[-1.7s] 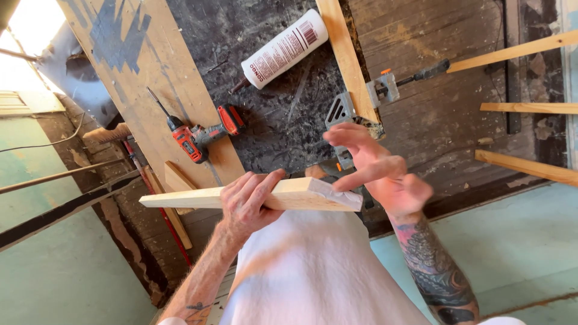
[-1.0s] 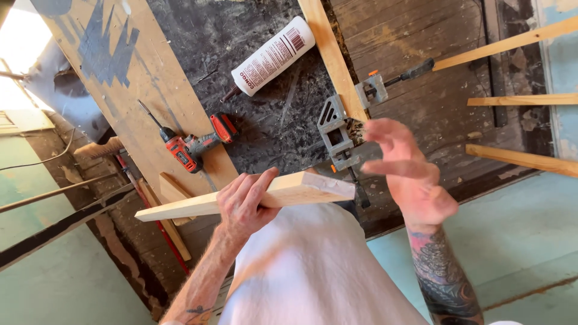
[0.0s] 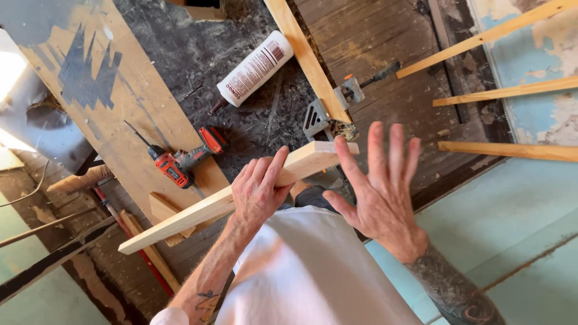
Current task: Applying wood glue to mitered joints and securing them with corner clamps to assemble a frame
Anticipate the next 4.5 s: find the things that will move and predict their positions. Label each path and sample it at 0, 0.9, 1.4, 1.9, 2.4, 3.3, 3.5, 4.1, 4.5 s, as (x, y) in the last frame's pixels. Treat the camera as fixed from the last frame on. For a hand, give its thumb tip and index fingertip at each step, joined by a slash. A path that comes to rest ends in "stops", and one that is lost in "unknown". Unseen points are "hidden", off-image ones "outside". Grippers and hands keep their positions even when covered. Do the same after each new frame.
pale mitered wooden board: (242, 195) (245, 192) (218, 197) (231, 190) (233, 186) (230, 185) (232, 184) (231, 181) (223, 189)
left hand: (295, 173)/(283, 149) (303, 168)/(305, 143) (305, 160)/(306, 142) (305, 161)/(301, 145) (296, 161)/(293, 145) (297, 162)/(295, 141) (300, 163)/(293, 139) (293, 164)/(287, 147) (292, 164)/(283, 150)
right hand: (324, 196)/(339, 140) (329, 187)/(336, 168) (368, 220)/(381, 192) (412, 195)/(398, 182) (369, 154)/(354, 149) (380, 158)/(360, 151) (396, 176)/(379, 165) (306, 170)/(293, 164) (315, 213)/(306, 209)

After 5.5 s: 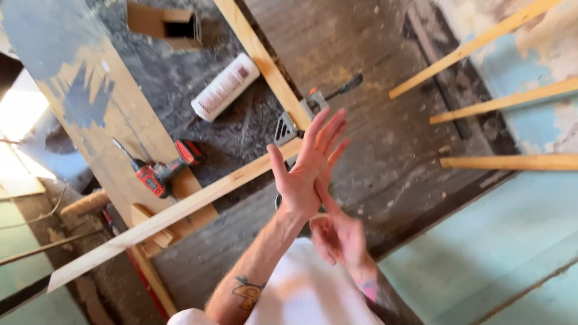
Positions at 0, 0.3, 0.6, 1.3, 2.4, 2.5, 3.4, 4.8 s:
left hand: (270, 148)/(329, 109) (359, 158)/(417, 106) (519, 119)/outside outside outside outside outside outside
right hand: (353, 211)/(321, 182) (403, 220)/(386, 169) (468, 231)/(477, 179) outside outside outside outside outside

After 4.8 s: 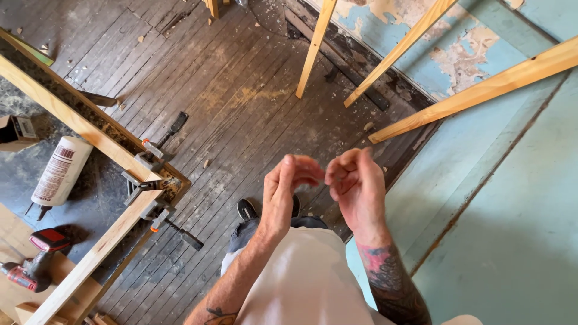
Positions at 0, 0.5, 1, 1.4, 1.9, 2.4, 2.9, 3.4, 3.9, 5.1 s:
pale mitered wooden board: (95, 255) (95, 255) (95, 255) (95, 255) (95, 255) (95, 255) (95, 255) (95, 255) (95, 255) (122, 239)
long mitered pine board: (50, 102) (50, 102) (50, 102) (50, 102) (50, 102) (50, 102) (50, 102) (50, 102) (50, 102) (71, 145)
left hand: (291, 156)/(318, 175) (255, 161)/(315, 148) (275, 161)/(275, 173) (219, 124)/(253, 116) (170, 68)/(163, 50) (155, 34)/(188, 36) outside outside (128, 202)/(122, 207) (146, 220)/(152, 223)
right hand: (368, 151)/(343, 166) (364, 150)/(352, 182) (336, 135)/(327, 175) (272, 78)/(240, 79) (232, 50)/(178, 68) (225, 1)/(179, 42) (223, 10)/(175, 22) (184, 17)/(162, 47) (166, 122)/(155, 121) (137, 152)/(136, 141)

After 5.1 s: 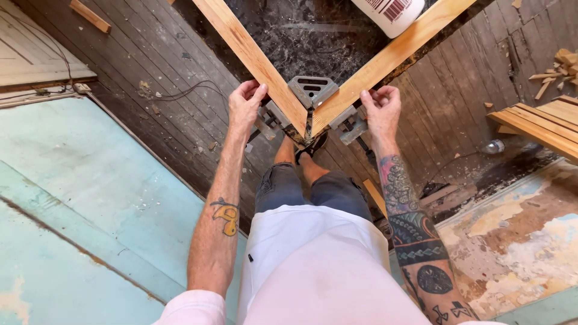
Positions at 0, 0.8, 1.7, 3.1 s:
pale mitered wooden board: (242, 43) (263, 65) (262, 70) (246, 43)
long mitered pine board: (406, 45) (377, 60) (378, 64) hidden
left hand: (265, 85)/(259, 80) (262, 82)/(266, 51) (264, 87)/(266, 56) (275, 83)/(263, 48)
right hand: (362, 91)/(378, 90) (356, 98)/(357, 62) (354, 94)/(357, 64) unknown

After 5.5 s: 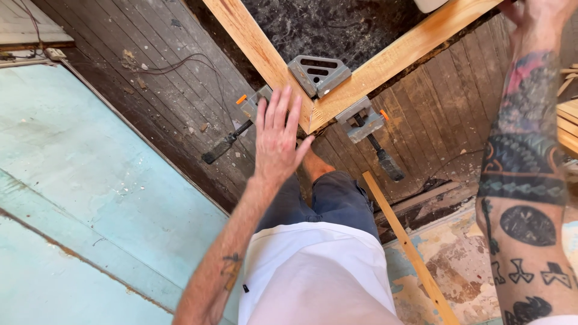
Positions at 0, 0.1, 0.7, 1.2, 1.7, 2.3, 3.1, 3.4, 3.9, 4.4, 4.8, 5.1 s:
black clamp screw handle: (217, 152) (217, 152) (219, 146) (221, 142) (218, 143) (216, 142) (218, 144) (218, 143) (216, 142) (220, 142) stops
left hand: (313, 136)/(300, 95) (308, 143)/(292, 112) (242, 154)/(226, 161) (233, 141)/(220, 143) (222, 148)/(223, 151) (220, 147)/(221, 145) (211, 137)/(221, 148) (214, 140)/(219, 135) (221, 147)/(217, 135) (225, 147)/(216, 132) (224, 152)/(221, 135) (225, 146)/(215, 134)

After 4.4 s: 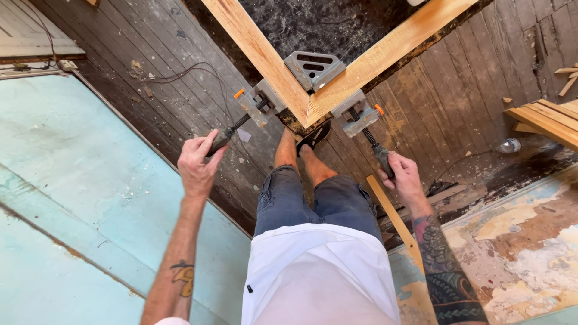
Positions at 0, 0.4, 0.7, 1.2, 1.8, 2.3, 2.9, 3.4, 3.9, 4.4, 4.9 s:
left hand: (223, 146)/(214, 132) (222, 151)/(219, 134) (223, 146)/(213, 134) (224, 150)/(221, 133) (310, 146)/(294, 79) (312, 134)/(297, 58) (310, 135)/(299, 62) (309, 133)/(300, 62) (307, 133)/(298, 62) (313, 127)/(303, 60) (312, 128)/(303, 62)
right hand: (394, 152)/(386, 168) (387, 150)/(377, 167) (389, 149)/(379, 170) (389, 151)/(378, 153) (347, 133)/(355, 127) (389, 105)/(386, 100) (377, 164)/(386, 158) (390, 157)/(377, 164) (378, 164)/(391, 151) (313, 122)/(314, 117) (314, 121)/(314, 117)

